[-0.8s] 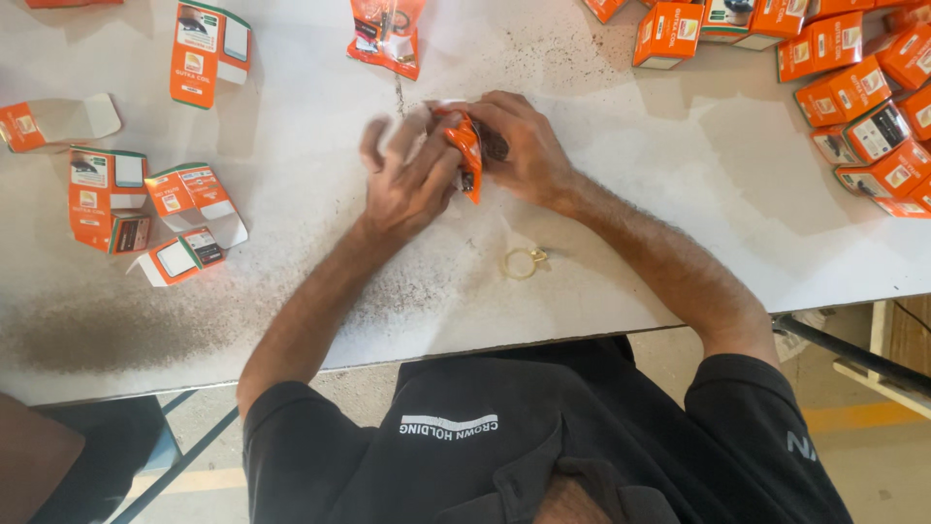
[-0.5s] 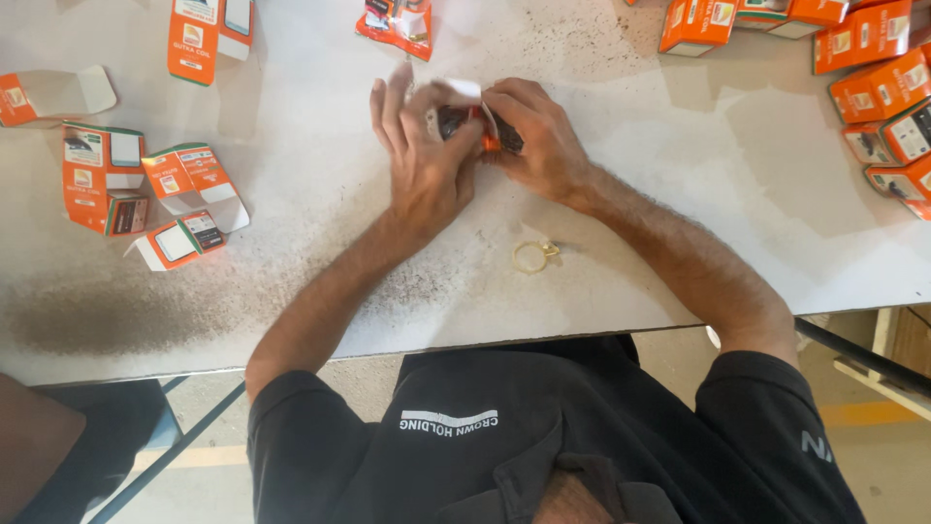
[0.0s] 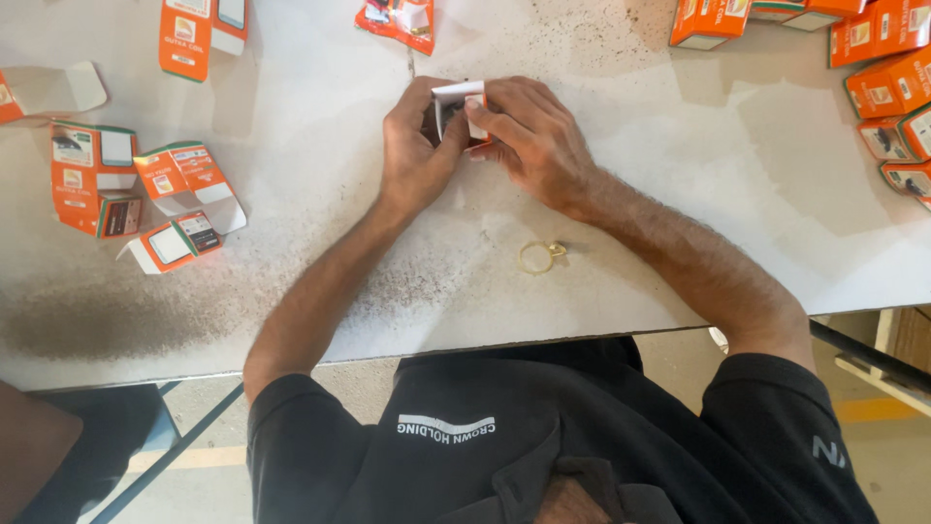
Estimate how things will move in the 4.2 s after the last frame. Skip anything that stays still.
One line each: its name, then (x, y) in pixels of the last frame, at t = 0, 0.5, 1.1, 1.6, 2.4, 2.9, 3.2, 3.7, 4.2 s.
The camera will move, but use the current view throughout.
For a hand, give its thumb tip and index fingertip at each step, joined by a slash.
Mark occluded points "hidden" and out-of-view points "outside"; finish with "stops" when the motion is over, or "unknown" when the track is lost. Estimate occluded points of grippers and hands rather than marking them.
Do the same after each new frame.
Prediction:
orange cardboard box: (199, 32) (199, 32) (199, 32) (345, 84) (497, 91) (473, 86) (463, 91) (458, 97) (470, 104)
orange plastic parts pouch: (397, 19) (397, 19) (397, 19) (397, 19) (469, 123) (480, 91) (464, 92) (458, 100) hidden
left hand: (464, 112)/(465, 91) (464, 119)/(464, 94) (493, 174)/(465, 148) (360, 87)/(347, 66) (463, 139)/(442, 146) (472, 98)/(466, 94) (457, 82)/(460, 70) (431, 87)/(451, 86) (473, 127)/(470, 97)
right hand: (474, 154)/(472, 104) (475, 146)/(490, 113) (481, 138)/(496, 72) (460, 118)/(469, 57) (473, 123)/(484, 74) (480, 129)/(482, 63) (476, 132)/(491, 47) (478, 128)/(465, 82) (485, 115)/(499, 70)

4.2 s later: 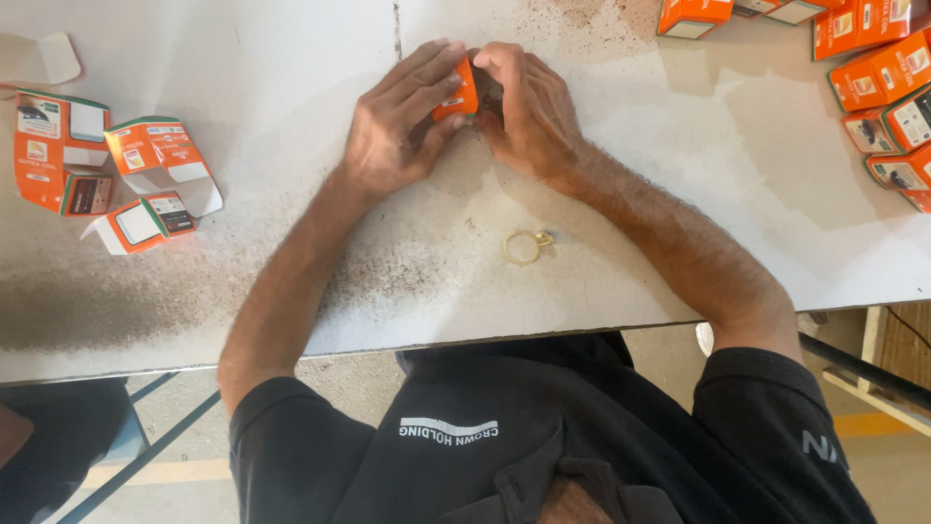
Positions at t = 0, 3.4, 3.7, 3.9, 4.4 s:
orange cardboard box: (160, 160) (380, 110) (479, 113) (464, 154) (497, 136)
orange plastic parts pouch: hidden (231, 59) (231, 59) (262, 49) (406, 124)
orange cardboard box: hidden (317, 78) (317, 78) (317, 78) (359, 74)
right hand: (472, 106)/(487, 57) (368, 142)/(345, 31) (488, 153)/(485, 67) (471, 171)/(467, 104) (497, 169)/(496, 105)

